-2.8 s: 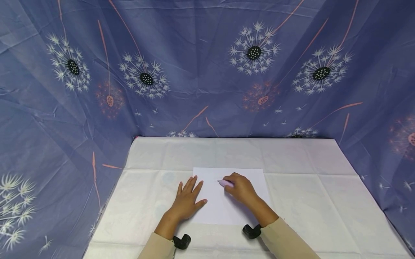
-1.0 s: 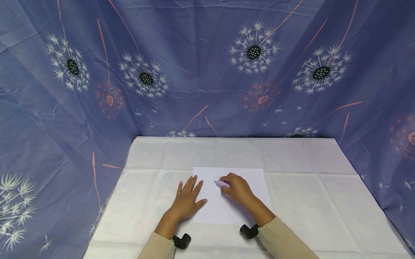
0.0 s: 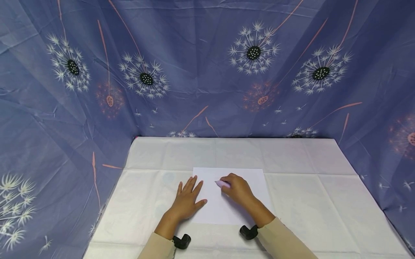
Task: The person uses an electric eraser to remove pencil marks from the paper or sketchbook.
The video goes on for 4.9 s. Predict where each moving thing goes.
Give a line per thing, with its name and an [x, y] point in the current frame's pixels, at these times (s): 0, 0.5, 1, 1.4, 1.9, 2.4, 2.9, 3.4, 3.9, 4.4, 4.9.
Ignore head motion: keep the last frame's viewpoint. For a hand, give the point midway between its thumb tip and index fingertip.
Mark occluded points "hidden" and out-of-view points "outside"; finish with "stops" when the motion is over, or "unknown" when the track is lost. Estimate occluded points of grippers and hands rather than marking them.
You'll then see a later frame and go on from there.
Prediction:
light purple electric eraser: [223, 184] [224, 183] [224, 184] [227, 183] [232, 183] [238, 182] stops
right hand: [225, 185] [226, 185] [227, 185] [229, 184] [234, 183] [240, 181] stops

